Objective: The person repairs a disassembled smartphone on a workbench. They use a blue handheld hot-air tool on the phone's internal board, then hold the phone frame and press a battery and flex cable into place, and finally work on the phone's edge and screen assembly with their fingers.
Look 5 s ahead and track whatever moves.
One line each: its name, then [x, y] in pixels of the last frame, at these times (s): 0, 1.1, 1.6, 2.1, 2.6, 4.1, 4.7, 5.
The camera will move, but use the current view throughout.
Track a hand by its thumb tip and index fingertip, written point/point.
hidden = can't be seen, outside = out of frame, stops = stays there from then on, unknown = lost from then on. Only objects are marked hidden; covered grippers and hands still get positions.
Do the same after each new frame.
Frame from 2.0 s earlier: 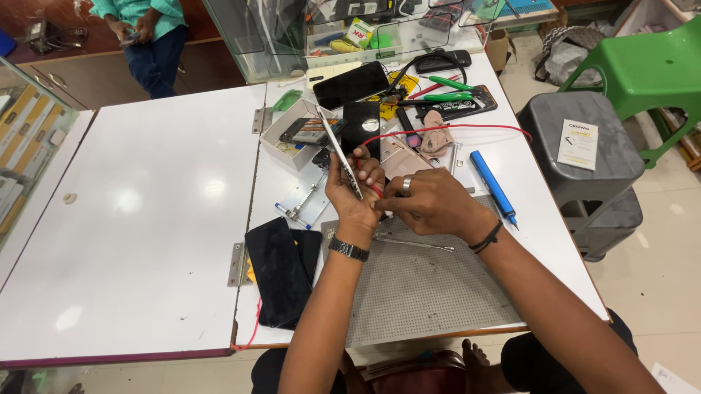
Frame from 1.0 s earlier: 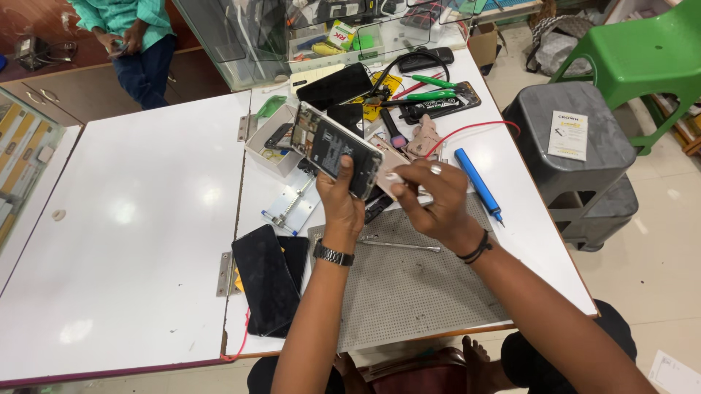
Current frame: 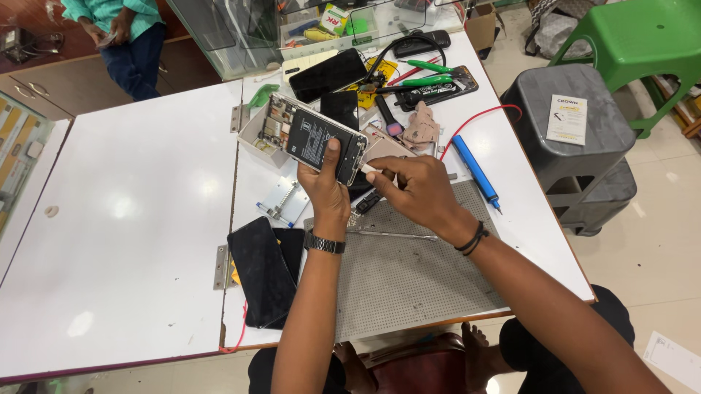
white smartphone with exposed back: [313, 139] [306, 141] [311, 142] [309, 147] [302, 174] [332, 142] [342, 147] [339, 148]
red charging cable: [457, 131] [458, 131] [459, 131] [461, 131] [456, 139] [486, 142] [508, 135] [507, 135]
left hand: [333, 144]/[322, 134] [332, 144]/[317, 134] [346, 149]/[332, 145] [335, 152]/[326, 144] [268, 172]/[320, 129] [311, 154]/[328, 116] [338, 156]/[339, 124] [341, 155]/[338, 127]
right hand: [370, 177]/[372, 165] [365, 180]/[363, 179] [373, 177]/[369, 176] [370, 183]/[370, 177] [360, 209]/[361, 197] [378, 184]/[386, 175] [398, 182]/[401, 171] [399, 181]/[399, 170]

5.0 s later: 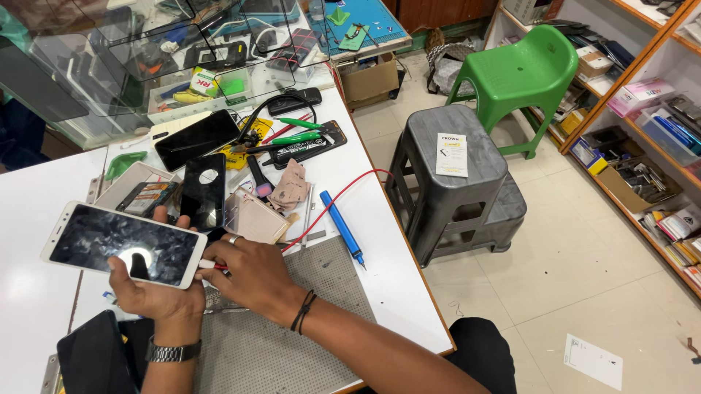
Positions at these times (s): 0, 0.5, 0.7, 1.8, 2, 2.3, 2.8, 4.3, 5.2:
white smartphone with exposed back: [125, 245] [119, 245] [113, 249] [86, 264] [97, 250] [129, 246] [107, 287] [143, 280] [147, 289]
red charging cable: [330, 205] [320, 212] [312, 215] [248, 237] [244, 245] [254, 253] [278, 238] [291, 311] [299, 298]
left hand: [112, 260]/[134, 217] [119, 247]/[139, 216] [126, 243]/[130, 222] [68, 269]/[82, 254] [98, 255]/[100, 244] [120, 250]/[120, 231] [41, 293]/[119, 246] [125, 272]/[164, 237] [140, 278]/[141, 258]
right hand: [202, 275]/[207, 260] [196, 277]/[206, 263] [189, 283]/[204, 265] [226, 207]/[241, 215] [230, 212]/[240, 218] [233, 203]/[242, 211] [182, 324]/[201, 308] [148, 318]/[132, 280] [158, 298]/[158, 286]

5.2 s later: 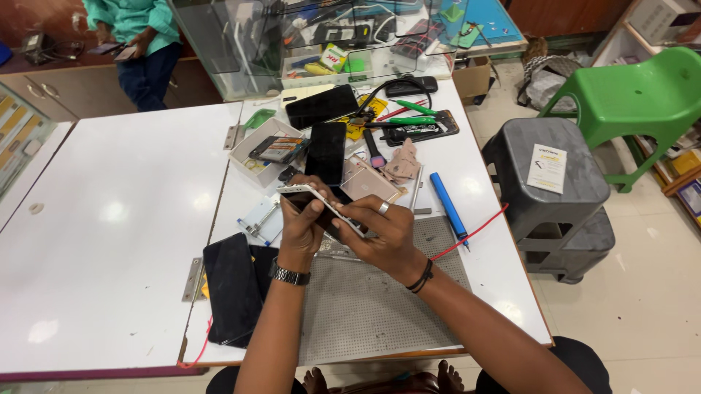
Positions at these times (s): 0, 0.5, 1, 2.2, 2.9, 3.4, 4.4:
white smartphone with exposed back: [324, 212] [324, 220] [333, 230] [329, 225] [331, 221] [334, 221] [335, 226]

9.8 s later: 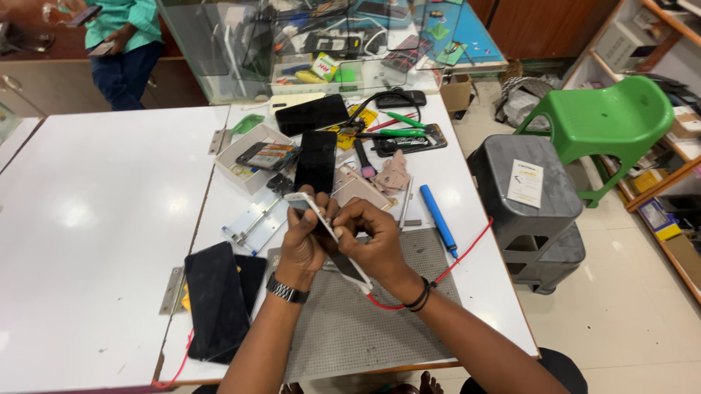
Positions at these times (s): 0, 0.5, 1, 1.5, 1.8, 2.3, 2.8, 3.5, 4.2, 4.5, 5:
white smartphone with exposed back: [329, 239] [330, 239] [331, 239] [329, 238] [329, 236] [328, 237] [316, 227] [329, 220] [326, 226] [332, 227] [336, 223]
red charging cable: [442, 275] [436, 276] [435, 276] [439, 276] [442, 274] [440, 275] [440, 268] [441, 270] [429, 280] [438, 276] [436, 276]
left hand: [311, 214]/[308, 206] [313, 213]/[311, 205] [315, 213]/[311, 205] [314, 213]/[307, 209] [316, 213]/[307, 207] [316, 214]/[308, 209] [290, 198]/[294, 191] [298, 184]/[295, 176] [309, 195]/[298, 193] [321, 185]/[313, 189] [316, 160]/[316, 182]
right hand: [338, 231]/[339, 225] [339, 228]/[344, 223] [341, 228]/[344, 223] [340, 229]/[343, 222] [340, 228]/[343, 222] [340, 226]/[342, 221] [336, 218]/[329, 237] [343, 213]/[343, 228] [337, 218]/[331, 224] [340, 211]/[337, 217] [337, 214]/[336, 214]

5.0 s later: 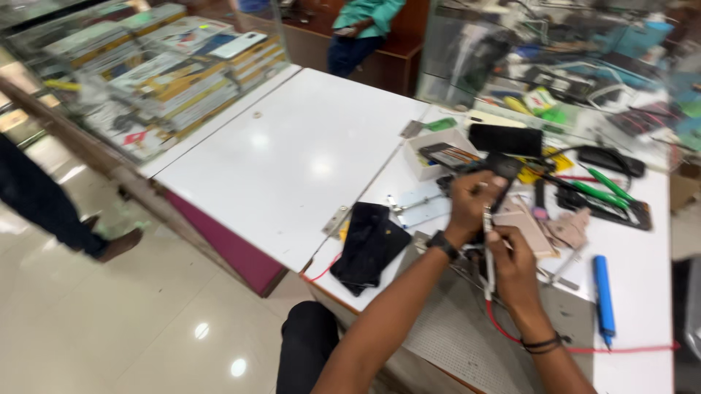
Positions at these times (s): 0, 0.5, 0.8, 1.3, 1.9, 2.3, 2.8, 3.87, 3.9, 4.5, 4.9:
white smartphone with exposed back: [486, 243] [462, 236] [468, 231] [465, 234] [467, 239] [464, 241] [471, 250] stops
red charging cable: [573, 350] [561, 342] [563, 340] [564, 335] [570, 340] [566, 343] [571, 348] [567, 345] [567, 345] [568, 347] [572, 347]
left hand: [500, 179]/[486, 198] [454, 164]/[454, 193] [452, 166]/[462, 181] [431, 180]/[475, 190] [480, 188]/[472, 192] [495, 188]/[464, 191] [495, 198]/[473, 203] [487, 199]/[471, 205] [487, 199]/[471, 205] [488, 199]/[471, 205] [497, 198]/[479, 205]
right hand: [494, 235]/[490, 236] [462, 239]/[477, 227] [448, 254]/[484, 225] [448, 256]/[477, 230] [462, 254]/[472, 234] [461, 253]/[469, 233] [483, 239]/[479, 235] [480, 236]/[480, 232] [480, 236]/[480, 232] [481, 240]/[481, 236] [487, 235]/[487, 231]

